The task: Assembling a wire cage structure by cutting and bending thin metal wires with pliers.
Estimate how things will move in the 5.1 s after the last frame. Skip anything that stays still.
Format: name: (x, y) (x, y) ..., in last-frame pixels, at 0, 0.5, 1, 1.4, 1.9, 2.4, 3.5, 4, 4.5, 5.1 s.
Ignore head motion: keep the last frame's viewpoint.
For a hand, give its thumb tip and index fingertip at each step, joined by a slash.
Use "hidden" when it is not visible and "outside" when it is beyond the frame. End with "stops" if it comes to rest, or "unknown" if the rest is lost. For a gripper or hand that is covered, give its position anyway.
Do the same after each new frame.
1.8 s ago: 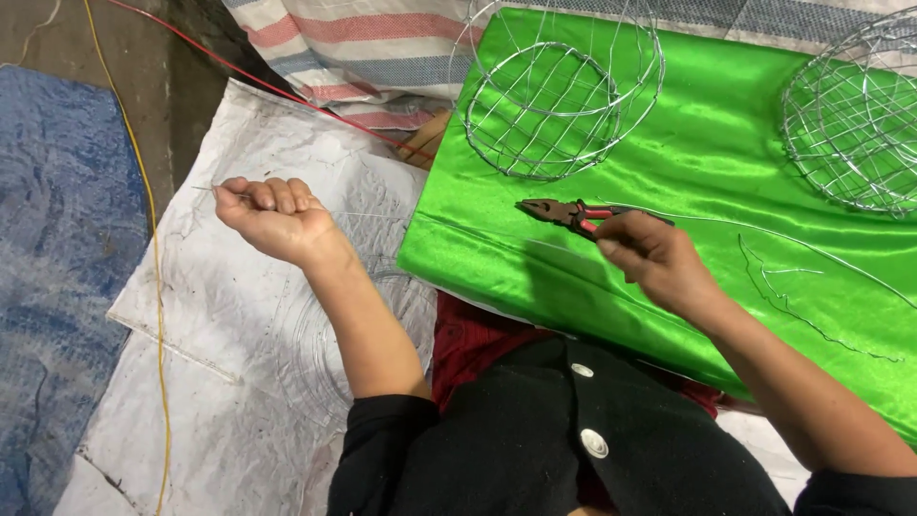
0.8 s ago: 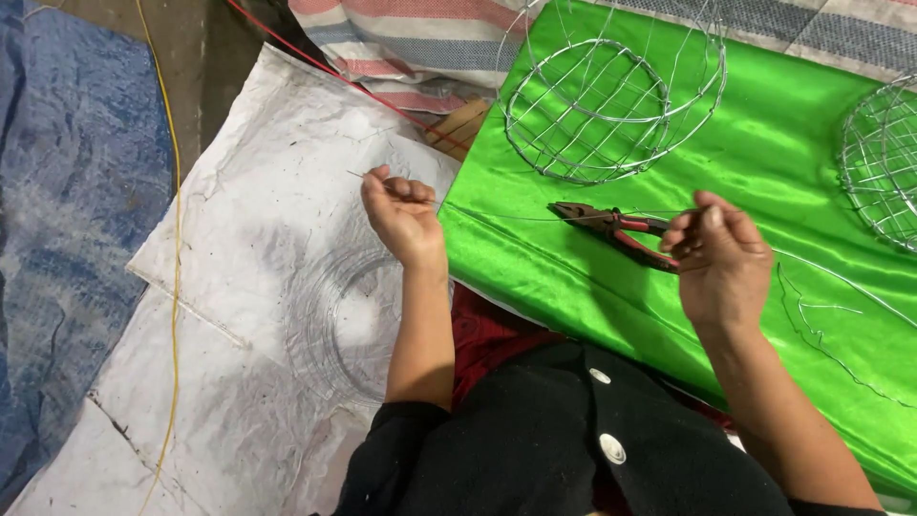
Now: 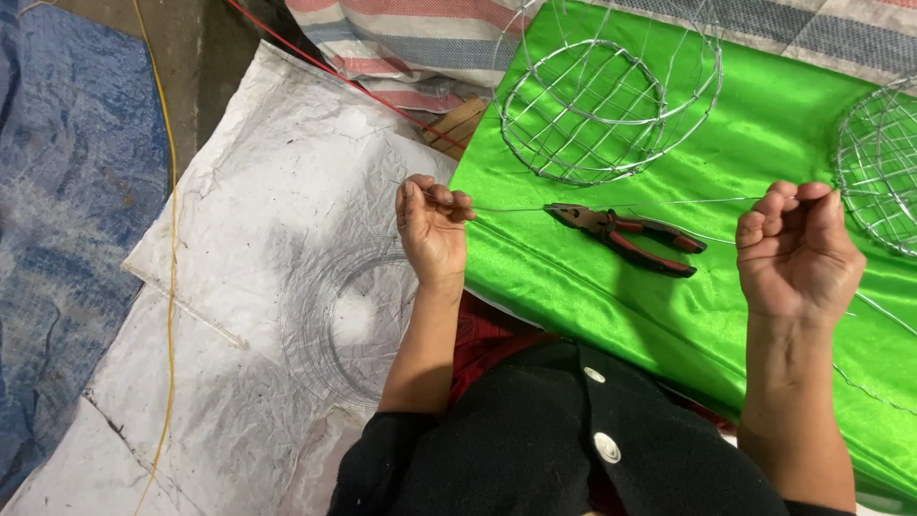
long thin metal wire: (630, 205) (634, 218) (543, 241) (502, 213) (510, 229) (485, 236) (482, 252) (474, 260) (485, 266) (505, 256)
red and black pliers: (610, 228) (610, 228) (610, 228) (610, 228) (608, 229) (617, 232) (632, 250) (581, 278) (580, 284) (577, 286)
left hand: (410, 187)/(427, 184) (376, 194)/(386, 187) (539, 268)/(542, 241) (487, 224)/(494, 217) (495, 239)/(502, 233) (469, 246)/(475, 241) (467, 259)/(472, 260) (465, 264)/(470, 264) (472, 273)/(476, 272) (500, 269)/(502, 260)
right hand: (825, 194)/(807, 192) (773, 208)/(747, 207) (616, 222)/(590, 226) (637, 243)/(652, 208) (620, 266)/(639, 242) (644, 252)/(657, 244) (668, 317)/(635, 295) (593, 322)/(596, 322) (582, 323)/(587, 318) (578, 324)/(600, 322)

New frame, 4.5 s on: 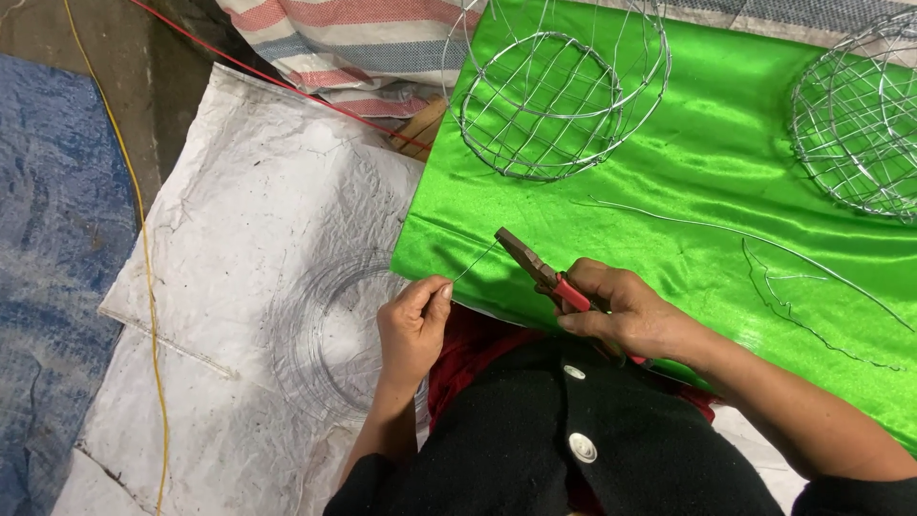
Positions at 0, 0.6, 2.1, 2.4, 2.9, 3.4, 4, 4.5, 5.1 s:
long thin metal wire: (458, 278) (477, 266) (481, 264) (482, 266) (481, 267) (481, 268) (480, 270) (473, 261) (466, 249)
red and black pliers: (556, 285) (567, 287) (565, 296) (568, 296) (573, 296) (573, 297) (577, 297) (559, 274) (546, 263)
left hand: (446, 287)/(451, 285) (474, 280)/(475, 270) (476, 276)/(484, 269) (478, 278)/(486, 271) (477, 279)/(485, 272) (477, 282)/(484, 275) (478, 282)/(485, 273) (468, 271)/(476, 266) (460, 253)/(464, 257)
right hand: (561, 325)/(567, 319) (559, 325)/(581, 320) (564, 331)/(577, 319) (564, 331)/(581, 315) (564, 330)/(579, 311) (562, 330)/(575, 305) (563, 327)/(548, 269) (561, 303)/(540, 245) (553, 278)/(536, 238)

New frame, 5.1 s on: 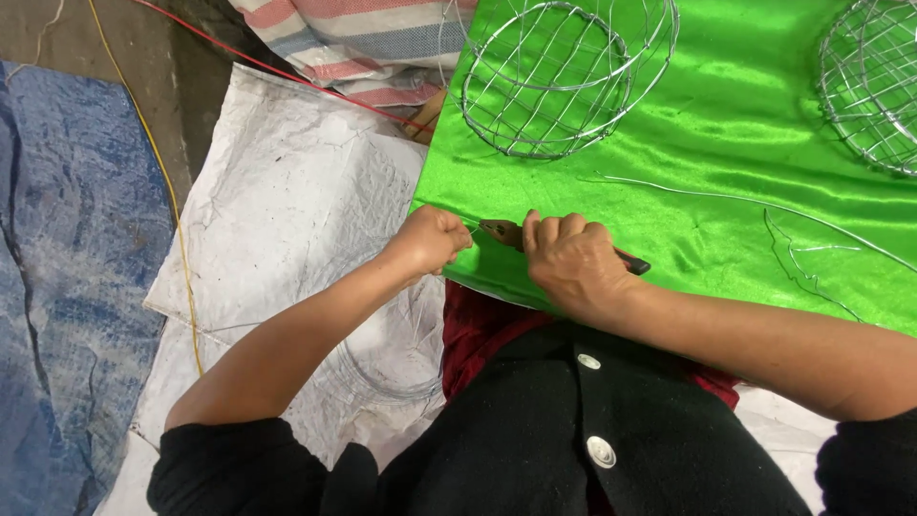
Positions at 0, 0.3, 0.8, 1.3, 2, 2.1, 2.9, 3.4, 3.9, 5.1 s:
long thin metal wire: (471, 232) (472, 233) (487, 238) (483, 234) (484, 251) (485, 251) (487, 253) (489, 229) (474, 223) (417, 278)
red and black pliers: (524, 238) (522, 231) (538, 232) (578, 253) (563, 280) (563, 279) (557, 277) (565, 282) (672, 210) hidden
left hand: (465, 236)/(469, 240) (469, 232)/(474, 237) (481, 240)/(490, 241) (472, 244)/(487, 232) (483, 258)/(494, 238) (485, 257)/(497, 239) (477, 258)/(492, 242) (482, 239)/(498, 225) (469, 233)/(485, 210) (418, 278)/(420, 251)
right hand: (558, 257)/(539, 217) (554, 247)/(537, 210) (581, 256)/(545, 206) (598, 301)/(563, 251) (577, 323)/(551, 301) (576, 319)/(553, 297) (560, 304)/(537, 265) (568, 314)/(544, 272) (676, 244)/(676, 193) (579, 117)/(581, 136)

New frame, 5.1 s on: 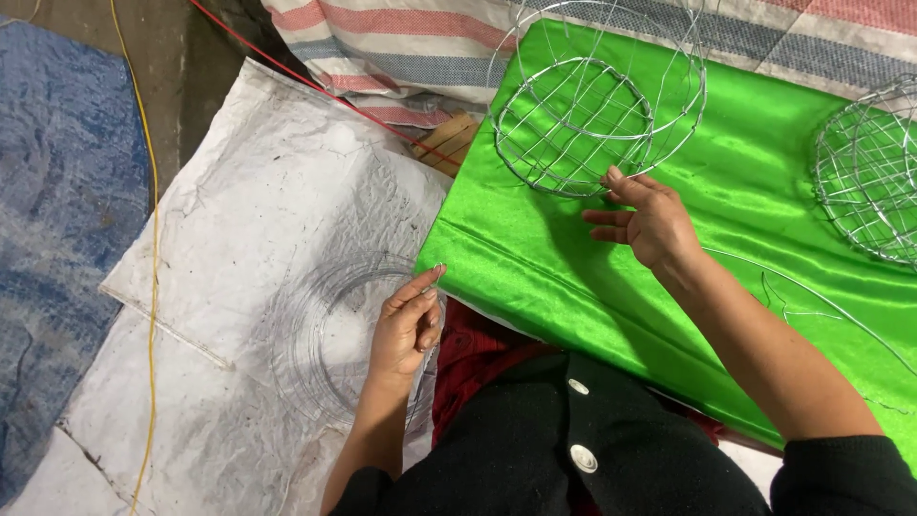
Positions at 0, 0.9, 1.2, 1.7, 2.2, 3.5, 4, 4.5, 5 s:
long thin metal wire: (433, 294) (437, 295) (431, 299) (440, 296) (484, 268) (476, 340) (487, 354) (582, 333) (578, 316)
unfinished wire cage frame: (590, 97) (598, 99) (627, 56) (642, 55) (663, 83) (587, 137) (593, 143) stops
left hand: (434, 295)/(439, 268) (432, 300)/(444, 285) (423, 300)/(434, 290) (441, 257)/(448, 255) (497, 128)/(506, 129) (484, 258)/(494, 256) (490, 280)/(502, 279) (587, 334)/(594, 330) (568, 326)/(578, 327)
right hand: (613, 166)/(607, 182) (642, 145)/(631, 174) (710, 96)/(696, 131) (741, 79)/(737, 103) (755, 106)/(746, 130) (663, 93)/(663, 105) (735, 176)/(729, 155) (590, 363)/(575, 329) (609, 318)/(600, 297)

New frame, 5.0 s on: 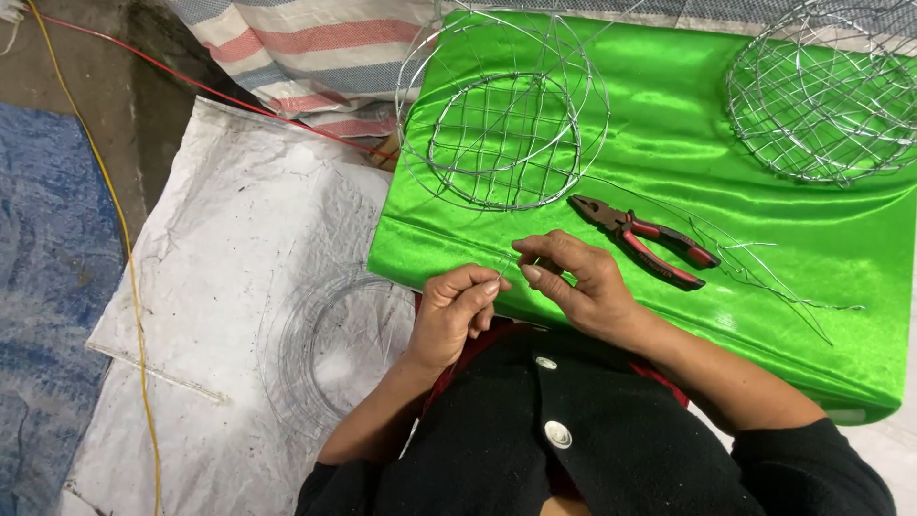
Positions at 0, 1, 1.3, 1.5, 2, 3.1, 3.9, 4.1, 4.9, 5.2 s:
long thin metal wire: (502, 272) (507, 276) (520, 278) (540, 265) (582, 215) (639, 97) (618, 80) (621, 74) (627, 59) (773, 175)
unfinished wire cage frame: (504, 115) (504, 115) (504, 115) (504, 115) (504, 115) (507, 80) stops
left hand: (496, 285)/(507, 284) (482, 296)/(483, 299) (502, 290)/(502, 293) (557, 316)/(555, 302) (483, 217)/(472, 212) (506, 158)/(504, 162) (515, 157)/(515, 157) (518, 158)/(517, 158) (518, 160)/(514, 160) (512, 159)/(509, 159)
right hand: (527, 269)/(516, 250) (545, 263)/(543, 244) (547, 272)/(536, 266) (545, 265)/(545, 268) (581, 227)/(578, 224) (574, 165)/(568, 170) (560, 149)/(561, 153) (562, 148)/(563, 152) (560, 144)/(560, 153) (548, 160)/(547, 164)

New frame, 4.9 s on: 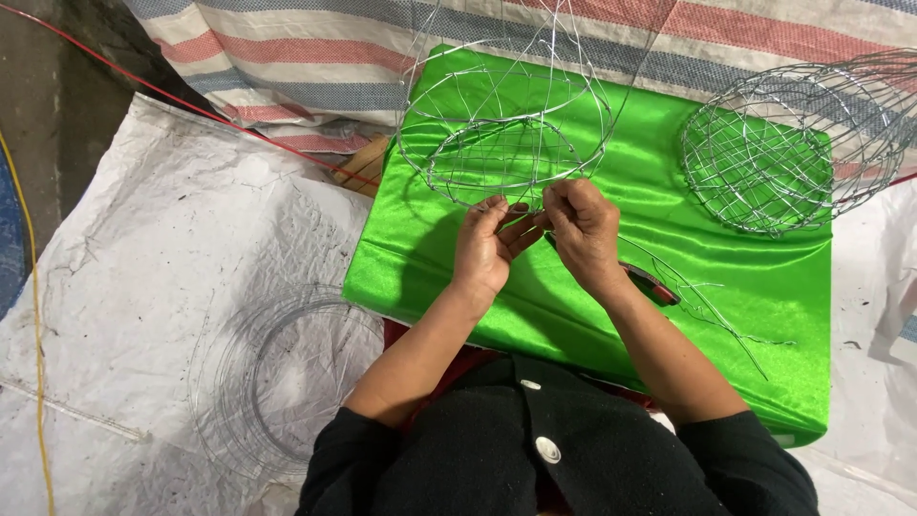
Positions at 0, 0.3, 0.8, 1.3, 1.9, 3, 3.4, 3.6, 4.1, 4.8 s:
long thin metal wire: (616, 122) (744, 238) (272, 178) (322, 40) (257, 122) (270, 168) (256, 165) (261, 198) (238, 243) (230, 251)
red and black pliers: (635, 275) (635, 275) (635, 275) (635, 275) (635, 275) (603, 262) (638, 255) (622, 291) (561, 268) (542, 259)
unfinished wire cage frame: (504, 122) (503, 120) (498, 121) (510, 113) (521, 113) (536, 123) (530, 127) (531, 128) (522, 130) (517, 130)
left hand: (505, 201)/(501, 200) (500, 198)/(496, 198) (488, 197)/(489, 197) (483, 200)/(468, 204) (503, 208)/(506, 203) (496, 211)/(499, 212) (489, 218)/(492, 210) (488, 220)/(491, 214) (478, 227)/(485, 222) (474, 230)/(482, 229)
right hand: (550, 191)/(550, 199) (541, 206)/(541, 209) (522, 211)/(524, 209) (514, 195)/(512, 195) (501, 204)/(507, 206) (600, 293)/(617, 277) (636, 281)/(632, 286) (620, 328)/(606, 321) (575, 295)/(570, 293) (566, 275)/(546, 278)

